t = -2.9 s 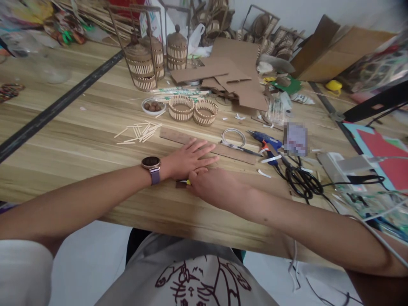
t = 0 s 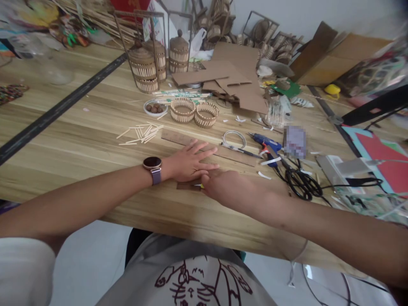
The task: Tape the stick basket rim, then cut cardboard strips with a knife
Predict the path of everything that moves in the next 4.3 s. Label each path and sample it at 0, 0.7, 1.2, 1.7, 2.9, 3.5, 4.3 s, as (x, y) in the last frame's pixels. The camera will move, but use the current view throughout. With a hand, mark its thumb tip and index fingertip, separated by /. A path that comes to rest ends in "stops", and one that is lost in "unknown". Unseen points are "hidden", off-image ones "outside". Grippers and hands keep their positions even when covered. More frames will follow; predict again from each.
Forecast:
yellow and black utility knife: (202, 186) (236, 192) (235, 193) (231, 193) (302, 197) (246, 162) (269, 171)
wide brown cardboard strip: (249, 179) (249, 179) (249, 179) (249, 179) (249, 179) (222, 185) (219, 211)
left hand: (205, 174)/(217, 168) (207, 173)/(217, 168) (213, 172)/(222, 157) (212, 176)/(216, 160) (214, 181)/(216, 160) (210, 192)/(212, 171) (186, 213)/(200, 204)
right hand: (214, 182)/(208, 183) (238, 192)/(239, 189) (234, 193)/(235, 189) (233, 192)/(232, 189) (296, 199)/(302, 199) (243, 166)/(246, 163) (244, 213)/(237, 203)

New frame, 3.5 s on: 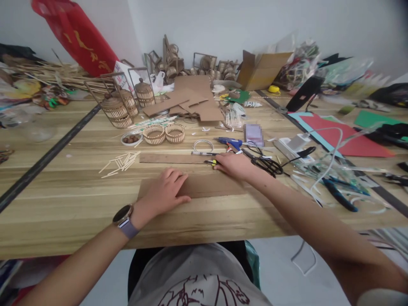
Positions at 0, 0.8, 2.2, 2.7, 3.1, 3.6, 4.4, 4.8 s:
yellow and black utility knife: (215, 162) (227, 164) stops
wide brown cardboard strip: (194, 186) (194, 211) (191, 209) (191, 198) (190, 196) (189, 191) stops
left hand: (191, 197)/(190, 178) (169, 220)/(182, 210) (156, 217)/(158, 221) (167, 207)/(156, 209) (171, 199)/(162, 195) (166, 189)/(163, 189) (172, 204)/(177, 192) (170, 213)/(175, 197)
right hand: (216, 167)/(218, 164) (223, 207)/(216, 200) (216, 213)/(218, 201) (211, 201)/(219, 193) (208, 195)/(217, 183) (208, 180)/(214, 180) (207, 190)/(204, 182) (208, 203)/(204, 181)

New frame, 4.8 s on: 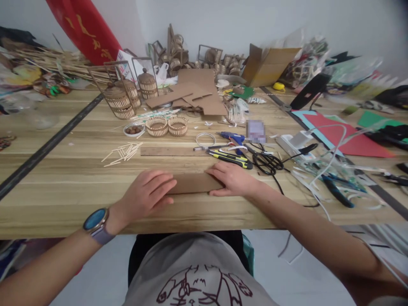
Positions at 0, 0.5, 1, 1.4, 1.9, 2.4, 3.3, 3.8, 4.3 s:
yellow and black utility knife: (231, 158) (231, 158) (231, 158) (228, 152) (244, 144) (242, 138) (242, 151) (253, 179) (250, 172)
wide brown cardboard strip: (190, 183) (165, 123) (192, 172) (192, 183) (173, 186) (172, 182) (172, 183) (174, 185) (171, 182)
left hand: (173, 201)/(177, 186) (207, 161)/(192, 140) (194, 185)/(195, 159) (194, 197)/(194, 172) (200, 192)/(202, 182) (200, 189)/(202, 183) (200, 189)/(205, 182) (202, 212)/(217, 190) (201, 195)/(213, 180)
right hand: (209, 194)/(206, 173) (190, 181)/(186, 162) (227, 162)/(224, 156) (228, 161)/(229, 153) (236, 157)/(235, 153) (239, 148)/(240, 155) (240, 170)/(234, 154) (259, 193)/(248, 180) (255, 186)/(243, 176)

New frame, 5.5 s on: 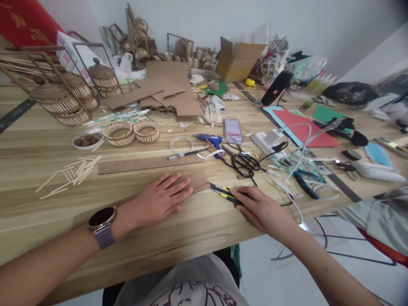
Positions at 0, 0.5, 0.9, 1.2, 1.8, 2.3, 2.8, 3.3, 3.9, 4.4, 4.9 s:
yellow and black utility knife: (228, 195) (223, 196) (219, 185) (219, 184) (218, 186) (218, 191) (216, 196) (211, 198) (213, 188) (208, 192) (205, 196)
wide brown cardboard strip: (140, 207) (140, 205) (136, 227) (133, 218) (134, 218) (135, 220) (135, 221) (135, 220) (139, 223) stops
left hand: (181, 208)/(191, 191) (182, 206)/(192, 189) (186, 204)/(192, 187) (185, 194)/(193, 188) (184, 194)/(192, 190) (184, 193)/(192, 189) (184, 192)/(192, 189) (185, 191)/(195, 187) (188, 195)/(200, 179) stops
right hand: (238, 203)/(227, 191) (233, 206)/(224, 192) (229, 196)/(221, 183) (229, 193)/(220, 183) (228, 197)/(221, 185) (228, 202)/(221, 188) (225, 206)/(219, 193) (221, 210)/(215, 195) (220, 196)/(213, 184) (219, 201)/(211, 189) (213, 207)/(206, 193)

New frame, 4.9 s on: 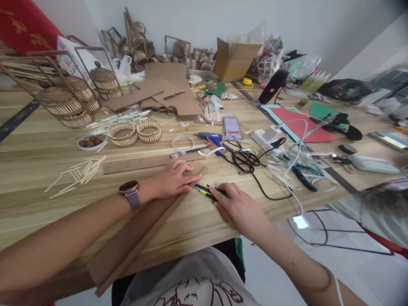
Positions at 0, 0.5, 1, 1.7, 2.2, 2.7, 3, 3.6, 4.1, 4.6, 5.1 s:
yellow and black utility knife: (208, 192) (206, 196) (202, 209) (197, 205) (198, 208) (195, 216) (194, 219) (190, 222) (191, 218) (193, 212) (199, 201)
wide brown cardboard strip: (147, 219) (149, 219) (148, 220) (149, 220) (149, 220) (148, 220) (148, 220) (148, 221) (149, 221) (153, 213) (162, 204)
left hand: (191, 191)/(201, 177) (191, 186)/(201, 176) (192, 186)/(201, 176) (185, 205)/(199, 187) unknown
right hand: (217, 202)/(209, 189) (215, 206)/(208, 194) (212, 217)/(205, 202) (206, 218)/(199, 202) (208, 220)/(201, 205) (206, 225)/(199, 211) (203, 228)/(196, 212) (201, 233)/(194, 218) (202, 231)/(193, 214) (203, 223)/(195, 207) (207, 211)/(200, 197)

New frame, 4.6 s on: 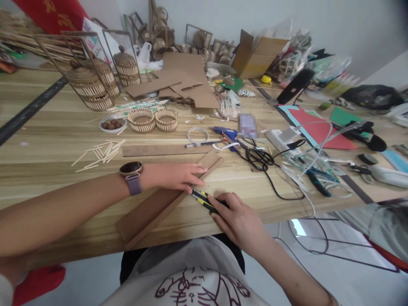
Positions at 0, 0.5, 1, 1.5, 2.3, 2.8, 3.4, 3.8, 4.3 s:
yellow and black utility knife: (205, 201) (211, 192) (210, 195) (205, 196) (206, 199) (205, 200) (203, 211) (200, 214) (196, 215)
wide brown cardboard strip: (167, 197) (175, 190) (174, 190) (173, 190) (173, 193) (172, 193) (173, 194) stops
left hand: (192, 192)/(205, 187) (194, 194)/(210, 178) (188, 200)/(209, 178) (189, 199)/(209, 177) (179, 217)/(208, 177) (179, 216)/(207, 177) (180, 216)/(207, 177) (180, 215)/(208, 179) (194, 201)/(208, 180)
right hand: (215, 212)/(208, 197) (219, 202)/(212, 188) (217, 206)/(211, 191) (213, 209)/(208, 193) (216, 209)/(208, 195) (215, 212)/(209, 198) (213, 222)/(207, 205) (210, 225)/(203, 208) (206, 227)/(199, 211)

